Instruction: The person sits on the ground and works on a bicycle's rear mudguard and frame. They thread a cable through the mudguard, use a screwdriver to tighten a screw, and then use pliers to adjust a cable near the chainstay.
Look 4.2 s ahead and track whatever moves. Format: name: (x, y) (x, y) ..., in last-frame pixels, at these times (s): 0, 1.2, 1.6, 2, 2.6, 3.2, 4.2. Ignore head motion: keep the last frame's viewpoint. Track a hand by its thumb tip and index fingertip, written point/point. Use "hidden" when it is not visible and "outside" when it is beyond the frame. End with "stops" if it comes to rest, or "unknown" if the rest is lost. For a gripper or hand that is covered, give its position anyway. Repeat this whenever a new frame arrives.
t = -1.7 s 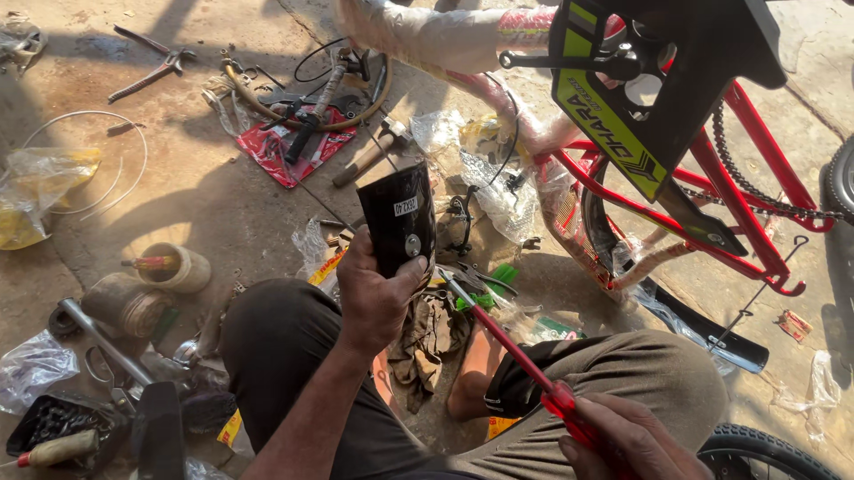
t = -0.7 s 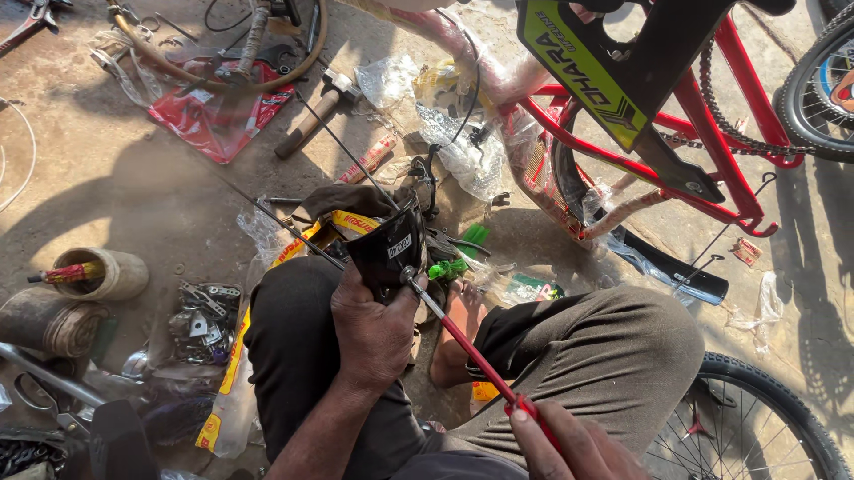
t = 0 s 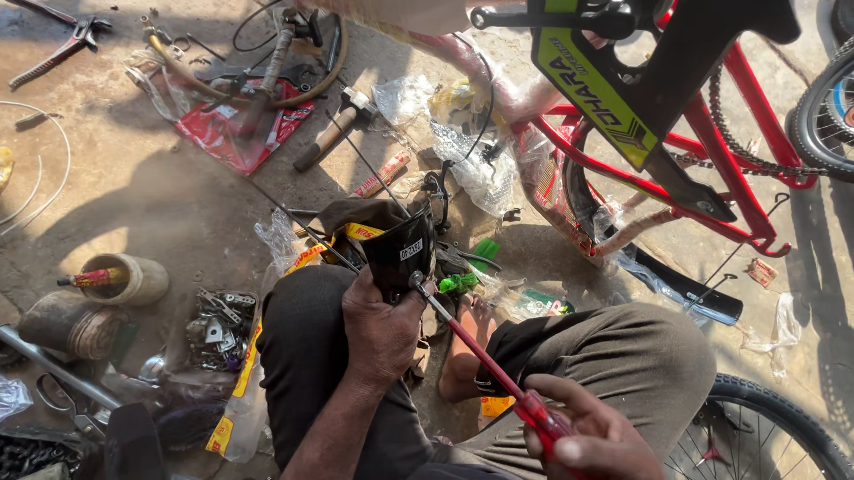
black mudguard with wire stays: (400, 253) (393, 240) (412, 250) (420, 253) (430, 247) (425, 241) (355, 215)
red screwdriver: (507, 383) (513, 378) (526, 377) (518, 378) (521, 383) (527, 350) (534, 347)
left hand: (431, 280)/(420, 260) (430, 273)/(423, 257) (449, 275)/(438, 256) (452, 279)/(444, 263) (455, 273)/(448, 262) (453, 268)/(446, 247) (401, 249)/(384, 229)
right hand: (561, 437)/(527, 388) (543, 434)/(540, 375) (550, 448)/(559, 390) (534, 445)/(547, 394) (537, 449)/(539, 391) (562, 415)/(569, 376) (560, 400)/(543, 345)

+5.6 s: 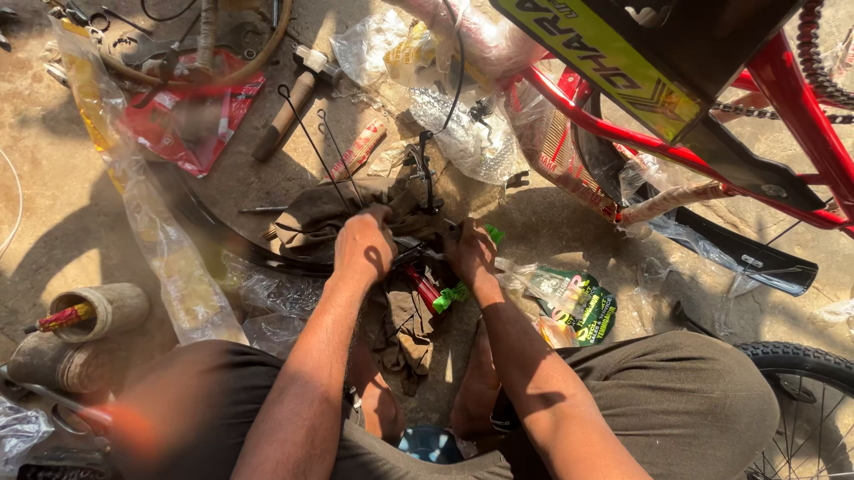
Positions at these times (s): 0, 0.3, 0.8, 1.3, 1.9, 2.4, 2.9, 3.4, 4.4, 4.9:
dark metal pliers: (460, 240) (507, 192) (516, 202) (503, 226) (694, 364) (695, 330) (541, 380) (532, 402) (519, 420) (508, 402)
small metal mudguard bracket: hidden hidden hidden hidden (604, 263) (646, 272) (501, 287) (419, 318) (435, 359) (445, 341)
left hand: (380, 235)/(376, 225) (387, 281)/(376, 273) (420, 259)/(397, 255) (445, 280)/(427, 260) (590, 298)/(596, 247) (633, 294)/(656, 272) (465, 307)/(510, 265) (378, 325)/(405, 293) (396, 361)/(430, 324) (440, 336)/(436, 313)
right hand: (447, 234)/(465, 226) (522, 202)/(503, 217) (492, 230)/(492, 233) (481, 242)/(480, 239) (717, 266)/(683, 261) (658, 276)/(653, 252) (506, 375)/(473, 363) outside/(492, 390) outside/(485, 433) outside/(482, 430)

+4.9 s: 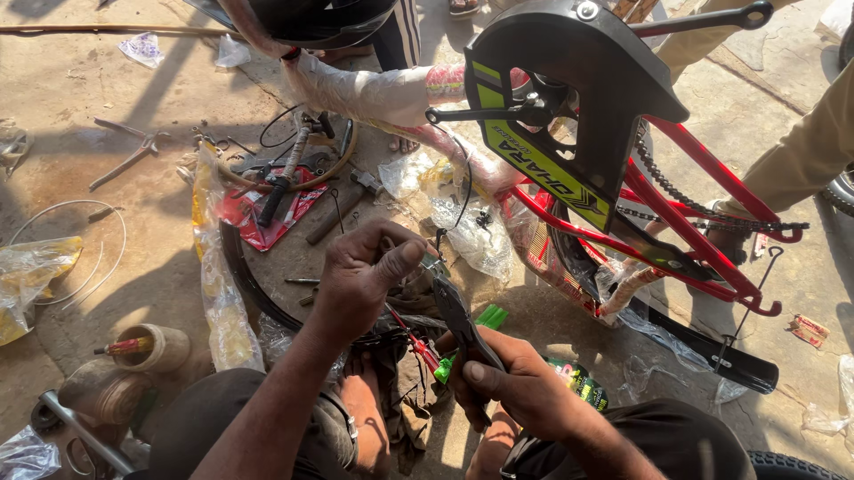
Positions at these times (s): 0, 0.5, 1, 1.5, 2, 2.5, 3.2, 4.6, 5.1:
dark metal pliers: (458, 320) (455, 322) (463, 330) (462, 333) (460, 324) (452, 299) (468, 305) hidden hidden
small metal mudguard bracket: (420, 264) (431, 265) (409, 270) (404, 274) (406, 271) (428, 273) (411, 281) (498, 244) hidden
left hand: (416, 250)/(418, 254) (411, 268)/(423, 266) (385, 250)/(394, 257) (390, 257)/(400, 260) (391, 252)/(401, 258) (401, 256)/(417, 258) (404, 235)/(436, 248) (487, 228)/(500, 223) (505, 213)/(511, 211)
right hand: (472, 367)/(444, 350) (453, 356)/(430, 344) (480, 370)/(441, 342) (476, 372)/(441, 348) (469, 360)/(439, 343) (444, 335)/(439, 330) (469, 334)/(459, 294) (485, 290)/(494, 280) (519, 238)/(525, 233)

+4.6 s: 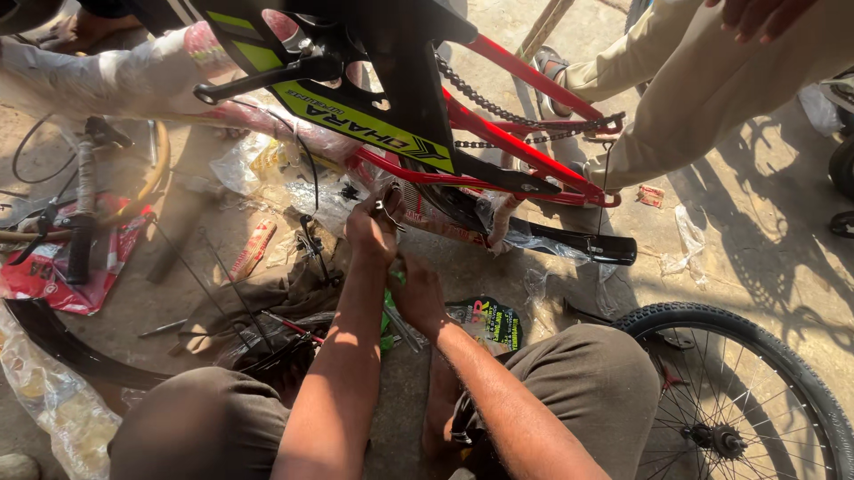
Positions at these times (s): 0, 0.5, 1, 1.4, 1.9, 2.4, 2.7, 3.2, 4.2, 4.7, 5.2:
left hand: (369, 200)/(381, 188) (381, 176)/(387, 171) (395, 170)/(397, 164) (387, 170)/(396, 165) (363, 159)/(380, 147) (395, 160)/(401, 160) (396, 162)/(404, 161) (366, 168)/(378, 162) (352, 241)/(365, 246) (370, 222)/(375, 225) (386, 176)/(398, 180)
right hand: (391, 271)/(397, 256) (405, 203)/(410, 194) (406, 203)/(413, 196) (408, 201)/(415, 193) (407, 192)/(412, 187) (414, 193)/(413, 187) (413, 194)/(414, 186) (431, 199)/(431, 198) (440, 95)/(435, 96) (460, 91)/(455, 87) (436, 181)/(429, 169)

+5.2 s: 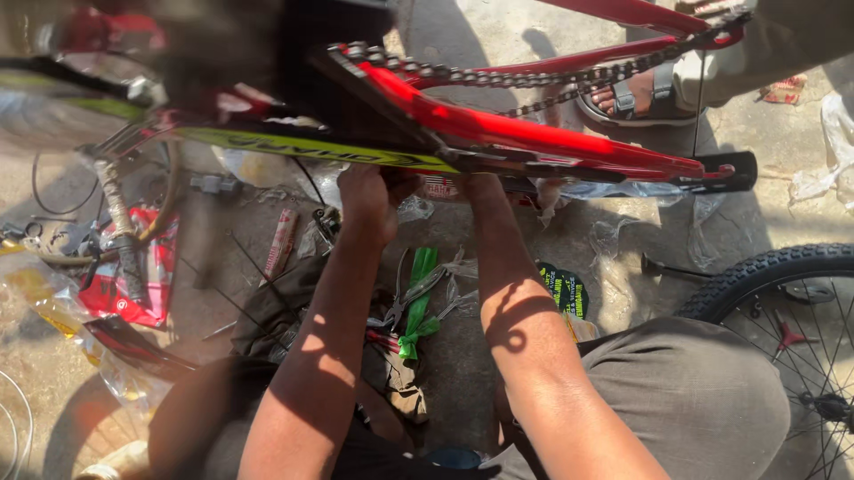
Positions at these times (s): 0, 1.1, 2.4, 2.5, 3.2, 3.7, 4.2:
dark metal pliers: hidden hidden hidden hidden hidden (366, 297) (401, 399)
left hand: (377, 144)/(395, 146) (406, 133)/(420, 131) (391, 136)/(404, 131) (384, 136)/(399, 133) (377, 154)/(385, 157) (318, 241)/(336, 217) (197, 263)/(246, 287)
right hand: (456, 128)/(445, 112) (493, 124)/(483, 118) (438, 166)/(437, 155) (435, 168)/(434, 154) (405, 302)/(387, 280) (373, 307)/(376, 291) (446, 420)/(435, 405)

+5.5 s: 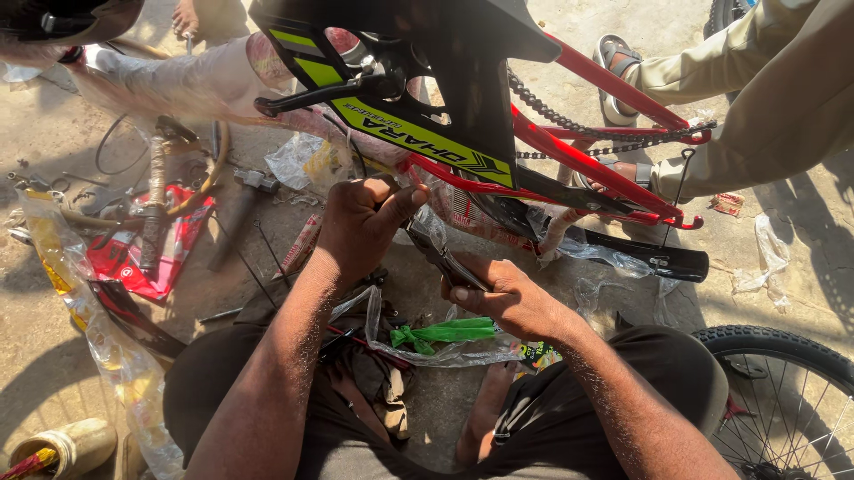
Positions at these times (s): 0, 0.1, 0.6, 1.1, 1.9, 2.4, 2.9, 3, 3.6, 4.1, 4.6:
small metal mudguard bracket: (407, 207) (408, 207) (406, 212) (400, 221) (410, 205) (403, 218) (401, 216) (401, 216) (400, 219) (416, 240) (405, 215)
left hand: (421, 193)/(386, 227) (426, 197)/(389, 226) (420, 197)/(378, 220) (412, 195)/(382, 228) (430, 206)/(400, 230) (413, 203)/(383, 232) (420, 213)/(380, 233) (420, 214)/(377, 235) (417, 213)/(381, 234) (409, 198)/(427, 225) (426, 196)/(381, 230)
right hand: (445, 292)/(448, 290) (445, 293)/(437, 280) (443, 300)/(444, 295) (441, 292)/(431, 279) (430, 298)/(415, 272) (441, 295)/(429, 274) (443, 297)/(453, 295) (443, 298)/(455, 294) (439, 303)/(446, 296) (439, 294)/(423, 267) (442, 311)/(435, 306)

